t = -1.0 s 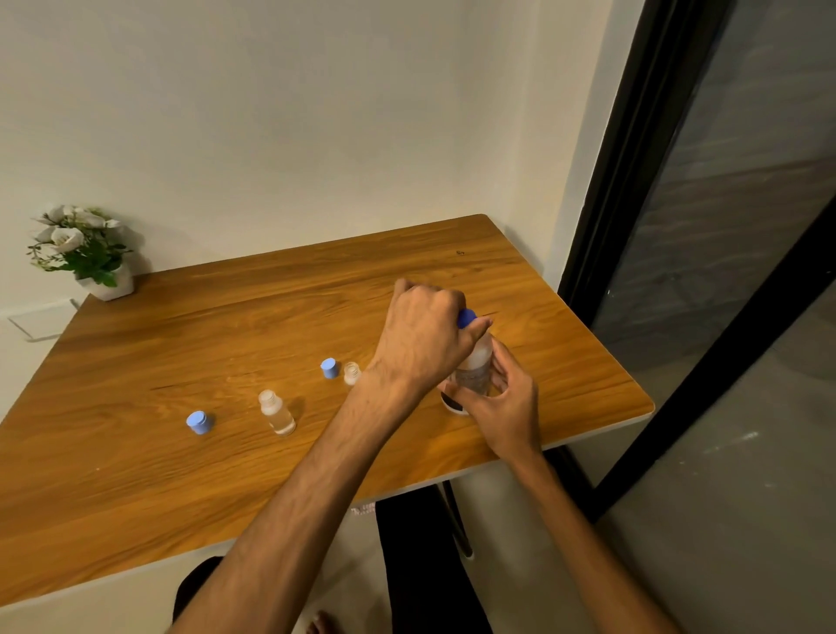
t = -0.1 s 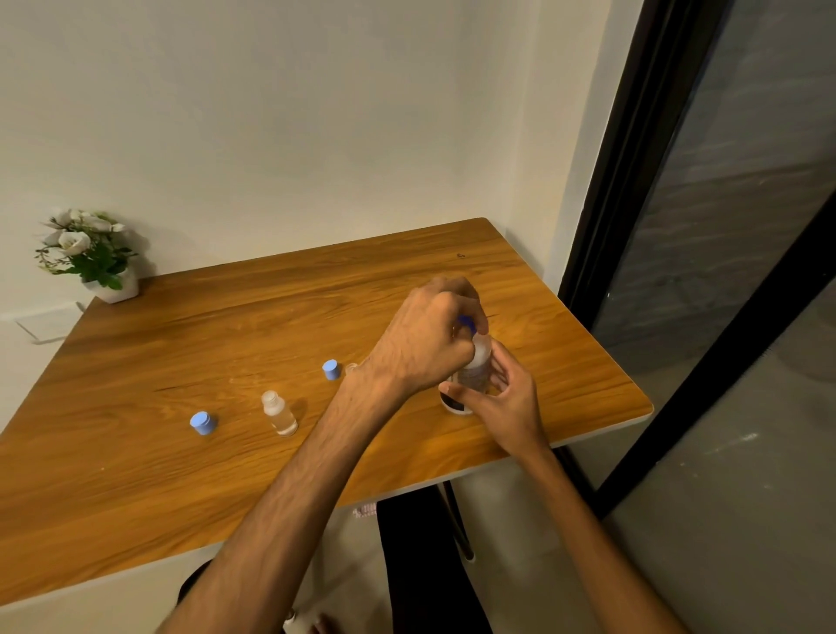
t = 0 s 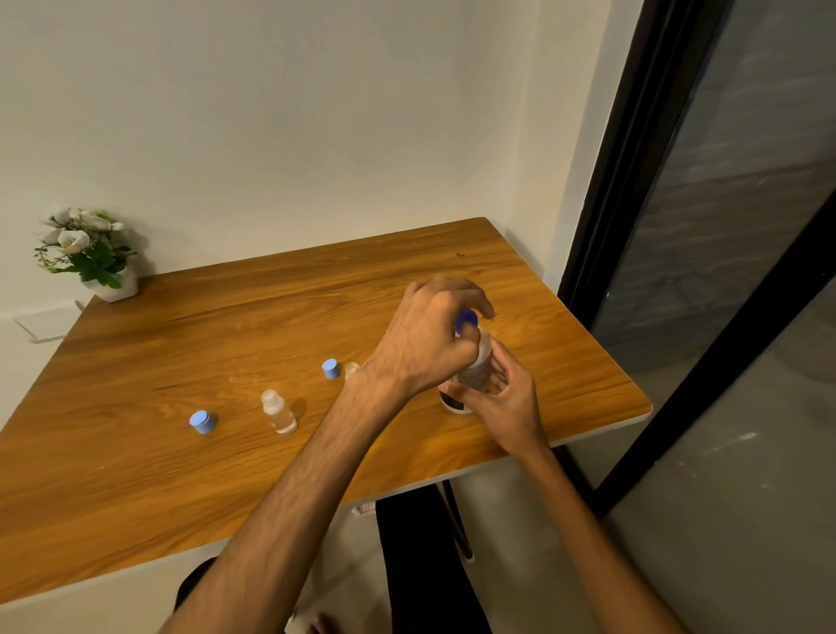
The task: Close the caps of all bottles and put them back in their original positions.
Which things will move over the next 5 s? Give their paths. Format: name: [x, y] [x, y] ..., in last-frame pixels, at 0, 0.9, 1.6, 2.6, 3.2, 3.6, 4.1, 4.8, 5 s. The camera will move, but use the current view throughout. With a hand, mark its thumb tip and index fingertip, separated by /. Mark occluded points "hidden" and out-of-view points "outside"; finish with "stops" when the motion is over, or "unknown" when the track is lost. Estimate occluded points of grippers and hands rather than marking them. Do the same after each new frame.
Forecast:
small clear bottle: [351, 373] [351, 373] [351, 373] [369, 391] stops
small light blue cap: [330, 369] [330, 369] hidden [359, 369] stops
small light blue cap: [201, 421] [201, 421] [201, 421] [201, 421] [201, 421] [201, 421] [200, 422] [256, 404] [259, 400]
left hand: [468, 326]/[484, 316] [477, 310]/[471, 288] [342, 358]/[335, 347] [369, 378]/[383, 378] [362, 385]/[369, 386] [302, 370]/[325, 349] [221, 421]/[196, 408] [255, 413]/[273, 406] [265, 398]/[269, 383]
right hand: [441, 386]/[469, 334] [448, 375]/[487, 316] [337, 405]/[365, 351] [360, 397]/[367, 380] [365, 403]/[366, 382] [344, 403]/[382, 351] [252, 432]/[284, 380] [259, 427]/[271, 406] [263, 424]/[271, 408]

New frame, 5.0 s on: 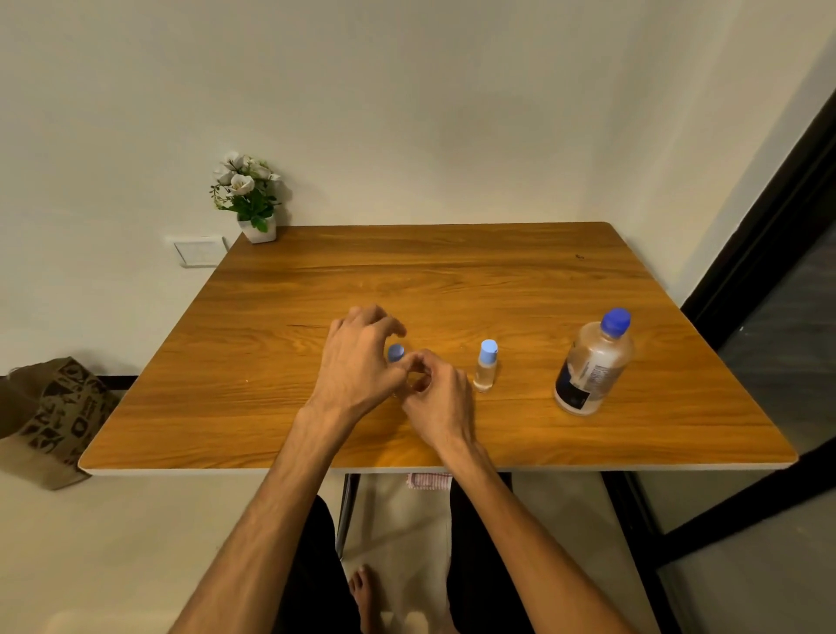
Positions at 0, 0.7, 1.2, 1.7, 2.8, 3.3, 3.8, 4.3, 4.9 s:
large clear water bottle: [592, 366] [592, 366] [592, 366] [600, 361] [306, 206] stops
dark blue bottle cap: [615, 322] [615, 322] [615, 322] [615, 319] [299, 173] stops
small clear bottle: [485, 373] [485, 373] [485, 373] [485, 373] [485, 373] [485, 373] [485, 372] [406, 280] [368, 220]
small clear bottle: [400, 374] [399, 374] [397, 376] [396, 378] [396, 378] [396, 378] [396, 378] [365, 287] [347, 224]
small light blue cap: [487, 350] [487, 350] [487, 350] [487, 350] [487, 350] [487, 350] [488, 353] [407, 260] [366, 205]
small light blue cap: [396, 353] [396, 353] [395, 355] [394, 356] [394, 356] [394, 356] [394, 358] [363, 270] [345, 209]
left hand: [404, 352]/[405, 340] [401, 358]/[403, 343] [469, 352]/[470, 325] [613, 371]/[583, 322] [312, 206]/[292, 195] [342, 240]/[337, 234] [418, 386]/[388, 356] [376, 281]/[368, 284] [352, 231]/[346, 226]
right hand: [392, 376]/[400, 363] [393, 379]/[399, 363] [453, 383]/[463, 370] [585, 380]/[617, 346] [306, 211]/[318, 201] [353, 233]/[367, 220] [476, 378]/[500, 332] [388, 275]/[396, 273] [358, 229]/[368, 221]

